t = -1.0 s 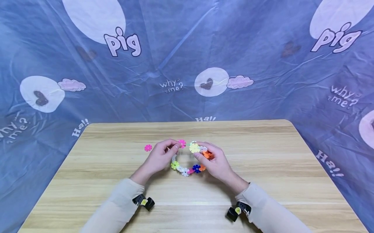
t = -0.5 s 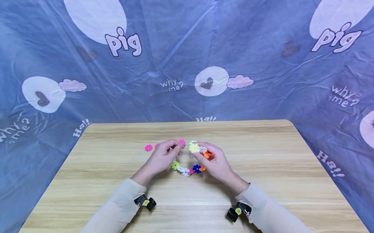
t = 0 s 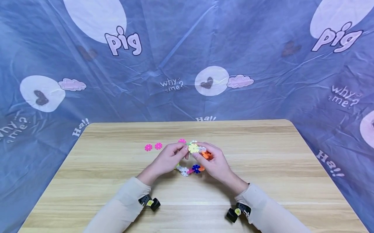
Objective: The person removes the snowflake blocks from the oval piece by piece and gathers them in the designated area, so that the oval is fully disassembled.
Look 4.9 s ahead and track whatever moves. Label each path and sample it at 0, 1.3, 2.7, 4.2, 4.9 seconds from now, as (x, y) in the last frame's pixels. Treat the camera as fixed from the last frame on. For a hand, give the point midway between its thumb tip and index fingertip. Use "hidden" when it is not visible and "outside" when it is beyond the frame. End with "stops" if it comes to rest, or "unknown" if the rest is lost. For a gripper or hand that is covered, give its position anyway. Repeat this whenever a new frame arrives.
multicolored snowflake block chain: (192, 160) (193, 161) (193, 155) (196, 152) (196, 151)
yellow snowflake block: (193, 148) (192, 149) (187, 144) (183, 145) (169, 148)
white snowflake block: (202, 150) (201, 150) (195, 142) stops
orange snowflake block: (206, 155) (204, 155) (201, 146) stops
left hand: (191, 154) (194, 153) (188, 146) (188, 148) (172, 151)

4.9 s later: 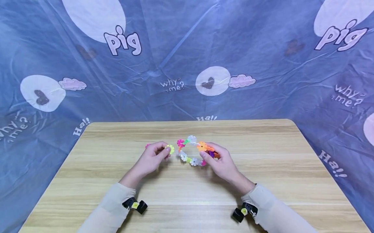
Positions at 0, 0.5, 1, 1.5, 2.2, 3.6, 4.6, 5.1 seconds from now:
yellow snowflake block: (169, 150) (162, 155) (156, 157) (147, 158) (143, 159) stops
left hand: (173, 153) (165, 155) (158, 157) (150, 159) (145, 159) (176, 153) (189, 143) (190, 145)

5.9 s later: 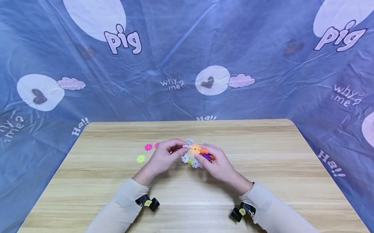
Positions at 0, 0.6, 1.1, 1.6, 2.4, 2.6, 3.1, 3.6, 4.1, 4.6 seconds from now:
white snowflake block: (186, 147) (182, 142) (183, 142) (182, 144) (180, 144) (179, 145) (174, 146) (167, 145) (162, 151) (161, 152)
orange snowflake block: (202, 151) (198, 146) stops
left hand: (191, 150) (187, 146) (188, 145) (188, 147) (186, 147) (185, 146) (179, 147) (171, 148) (163, 152) (161, 154)

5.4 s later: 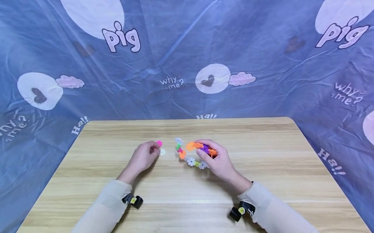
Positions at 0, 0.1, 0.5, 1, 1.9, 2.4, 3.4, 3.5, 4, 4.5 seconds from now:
orange snowflake block: (191, 146) (190, 146) (190, 147) (190, 147) (190, 149) (190, 148) (188, 152) (188, 152) (188, 153) (180, 151)
orange snowflake block: (198, 145) (198, 145) (198, 146) (198, 146) (197, 148) (196, 147) (195, 152) stops
left hand: (162, 151) (167, 150) (182, 151) (186, 148) (193, 150) (195, 151) (194, 154) (194, 155) (192, 155) (183, 152)
right hand: (200, 148) (200, 148) (200, 149) (200, 150) (199, 152) (197, 151) (197, 154) stops

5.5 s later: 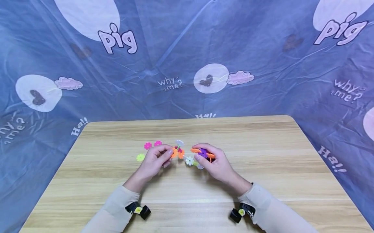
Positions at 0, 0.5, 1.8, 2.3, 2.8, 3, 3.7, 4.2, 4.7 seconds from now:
orange snowflake block: (176, 152) (175, 155) (169, 146) (170, 145) (171, 145) (171, 145) hidden hidden hidden
left hand: (177, 154) (177, 155) (169, 147) (170, 144) (170, 144) (170, 141) (192, 149) (196, 152) (191, 148)

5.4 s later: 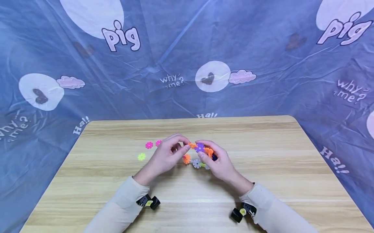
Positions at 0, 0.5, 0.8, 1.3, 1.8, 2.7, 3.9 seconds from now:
right hand: (202, 149) (202, 150) (201, 150) (201, 151) (200, 151) (198, 156) (199, 157)

